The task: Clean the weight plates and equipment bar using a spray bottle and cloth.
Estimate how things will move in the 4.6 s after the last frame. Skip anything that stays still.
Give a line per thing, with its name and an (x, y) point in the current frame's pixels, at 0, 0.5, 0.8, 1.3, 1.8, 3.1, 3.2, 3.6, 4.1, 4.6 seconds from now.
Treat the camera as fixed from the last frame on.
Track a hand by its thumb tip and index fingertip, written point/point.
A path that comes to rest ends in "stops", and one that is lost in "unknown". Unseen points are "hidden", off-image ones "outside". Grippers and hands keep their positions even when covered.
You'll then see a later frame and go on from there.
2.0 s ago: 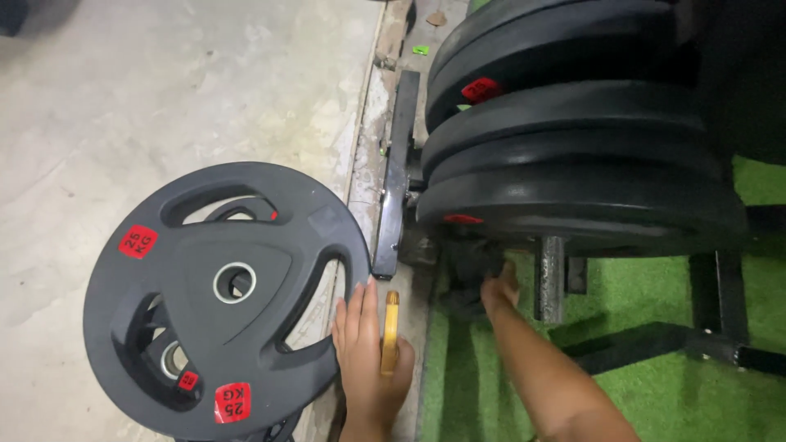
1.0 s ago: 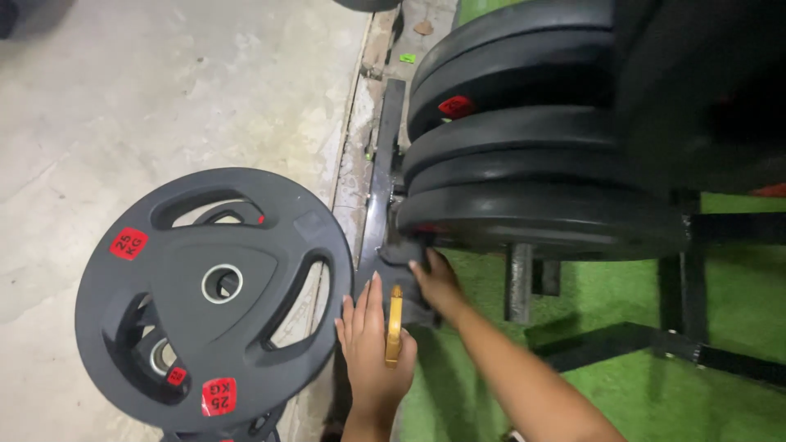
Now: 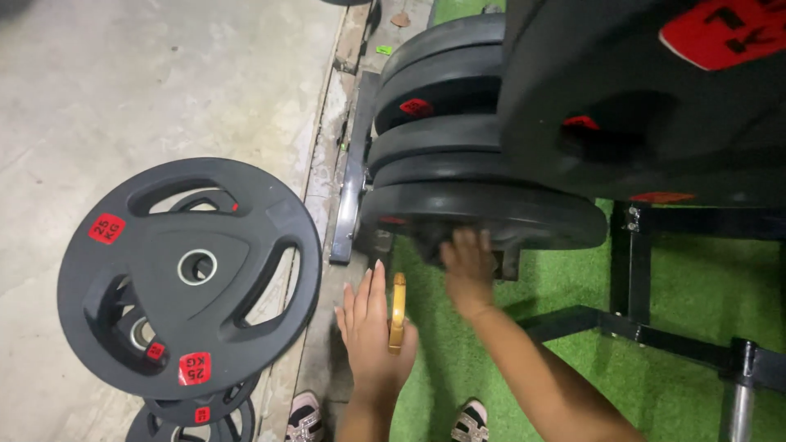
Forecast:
amber spray bottle with gold nozzle: (397, 324) (426, 338) (432, 338) (425, 339) (397, 353) (400, 323) (397, 325) (398, 324) (372, 319) (366, 316)
dark gray cloth: (445, 242) (511, 252) (461, 257) (454, 274) (460, 285) (458, 294) (459, 298) (475, 262) (451, 205) (381, 224)
left hand: (404, 323)/(375, 266) (431, 341)/(406, 282) (437, 342)/(411, 281) (431, 342)/(405, 283) (403, 355)/(380, 299) (409, 327)/(380, 264) (403, 330)/(376, 265) (407, 326)/(379, 262) (383, 318)/(351, 256) (378, 316)/(346, 262)
right hand: (456, 263)/(455, 242) (508, 278)/(513, 253) (475, 292)/(482, 263) (449, 292)/(467, 273) (480, 257)/(478, 253) (485, 279)/(463, 279) (485, 285)/(460, 283) (509, 250)/(511, 239) (433, 250)/(427, 203) (400, 247)/(392, 237)

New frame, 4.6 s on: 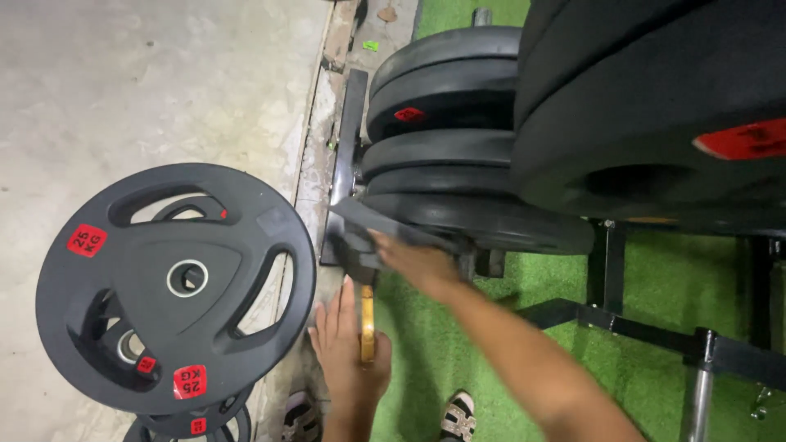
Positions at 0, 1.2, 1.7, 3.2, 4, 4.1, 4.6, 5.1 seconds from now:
amber spray bottle with gold nozzle: (367, 336) outside outside outside outside outside outside outside
dark gray cloth: (375, 236) (707, 321) outside outside outside outside outside outside
left hand: (378, 335)/(346, 283) outside/(610, 420) outside outside outside outside outside outside
right hand: (395, 260)/(386, 248) (724, 321)/(707, 296) outside outside outside outside outside outside

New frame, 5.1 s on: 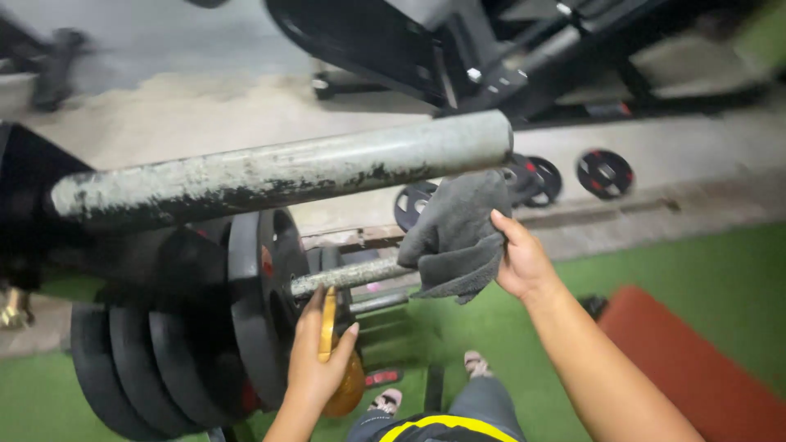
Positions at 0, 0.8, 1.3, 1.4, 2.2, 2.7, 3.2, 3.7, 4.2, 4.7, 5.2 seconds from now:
amber spray bottle with gold nozzle: (338, 359) (456, 432) (465, 430) (456, 421) (435, 316) (445, 329) (445, 344) (442, 347) (425, 332) (385, 356) (387, 376)
dark gray cloth: (458, 233) (504, 234) (425, 281) (423, 277) (425, 263) (362, 258) (414, 261) (406, 267) (409, 262) (380, 242) (301, 278)
left hand: (353, 329)/(321, 288) (452, 395)/(408, 388) (461, 392)/(419, 375) (452, 381)/(409, 365) (420, 290)/(400, 300) (434, 321)/(387, 341) (431, 333)/(385, 353) (431, 338)/(384, 356) (420, 324)/(375, 338) (379, 347)/(320, 354) (373, 354)/(309, 343)
right hand: (495, 211)/(471, 209) (517, 215)/(492, 194) (440, 284)/(426, 259) (438, 280)/(427, 260) (425, 262)/(398, 241) (371, 303)/(336, 299) (456, 271)/(435, 278) (369, 255)/(371, 287) (429, 278)/(410, 255) (358, 229)/(336, 211) (333, 295)/(310, 281)

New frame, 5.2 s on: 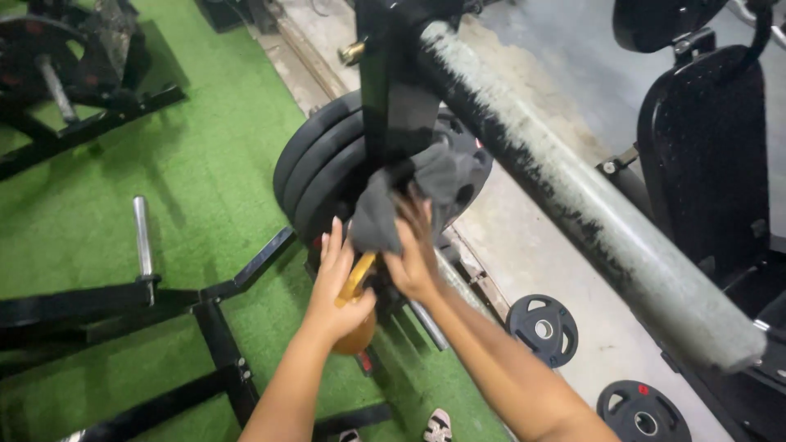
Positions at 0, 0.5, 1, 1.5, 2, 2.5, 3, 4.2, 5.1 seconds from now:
amber spray bottle with gold nozzle: (355, 307) (355, 305) (353, 306) (357, 303) (352, 307) (346, 308) (333, 322) (257, 355) (280, 340)
dark gray cloth: (405, 196) (457, 217) (447, 203) (463, 210) (448, 209) (438, 214) (435, 176) (398, 192) (377, 263)
left hand: (369, 290)/(357, 226) (365, 291)/(353, 224) (364, 299)/(348, 228) (371, 289)/(355, 221) (365, 295)/(349, 226) (360, 292)/(350, 222) (349, 308)/(347, 238) (273, 348)/(263, 286) (294, 337)/(287, 272)
right hand: (403, 233)/(406, 200) (484, 158)/(486, 152) (461, 166)/(474, 150) (488, 181)/(467, 171) (451, 202)/(464, 191) (429, 212)/(436, 210) (411, 206)/(437, 176) (366, 231)/(370, 201) (360, 270)/(375, 251)

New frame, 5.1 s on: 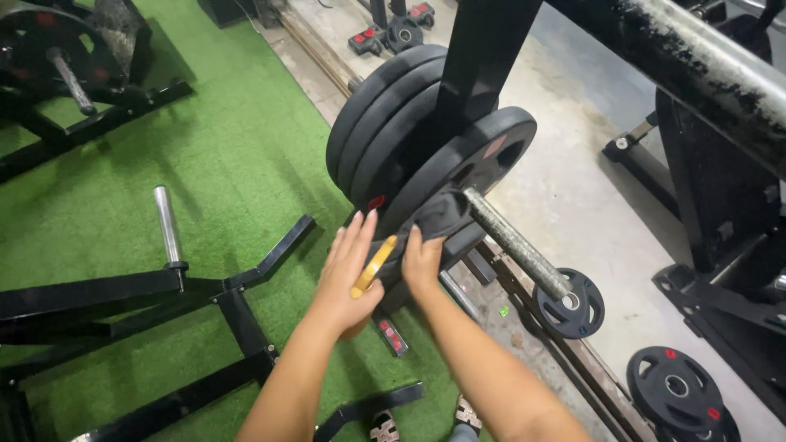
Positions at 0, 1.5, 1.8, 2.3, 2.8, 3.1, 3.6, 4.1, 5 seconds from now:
amber spray bottle with gold nozzle: (365, 282) (383, 285) (389, 286) (394, 277) (394, 277) (394, 287) (412, 277) (393, 275) (380, 283)
dark gray cloth: (435, 219) (501, 179) (469, 194) (432, 221) (425, 223) (430, 226) (423, 262) (428, 239) (437, 245)
left hand: (375, 282)/(371, 214) (403, 269)/(404, 199) (405, 271)/(403, 201) (406, 263)/(400, 197) (405, 265)/(401, 199) (407, 272)/(398, 206) (415, 266)/(401, 204) (398, 268)/(394, 205) (384, 277)/(375, 227)
right hand: (418, 226)/(432, 207) (488, 171)/(499, 159) (438, 216)/(448, 198) (432, 224)/(440, 213) (428, 249)/(421, 226) (432, 249)/(437, 226) (433, 276)/(434, 256) (431, 234)/(435, 226) (425, 253)/(431, 231)

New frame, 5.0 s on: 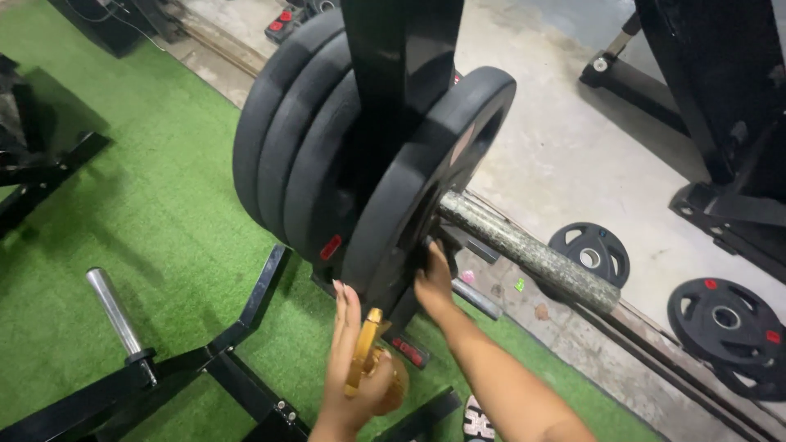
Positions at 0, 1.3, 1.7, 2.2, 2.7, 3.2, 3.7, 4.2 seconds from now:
amber spray bottle with gold nozzle: (376, 365) (354, 366) (347, 369) (375, 377) (378, 378) (423, 381) (425, 374) (448, 377)
dark gray cloth: (436, 255) (418, 252) (393, 257) (477, 133) (523, 74) (490, 173) (496, 193) (558, 258)
left hand: (379, 352)/(347, 286) (359, 354)/(346, 293) (357, 353)/(344, 301) (380, 358)/(354, 285) (380, 364)/(361, 294) (432, 362)/(417, 306) (433, 360)/(422, 304) (458, 361)/(448, 312)
right hand: (425, 270)/(423, 240) (403, 282)/(403, 255) (369, 308)/(358, 288) (448, 161)/(478, 139) (521, 45)/(527, 37) (498, 143)/(483, 150) (445, 245)/(474, 197) (550, 274)/(552, 232)

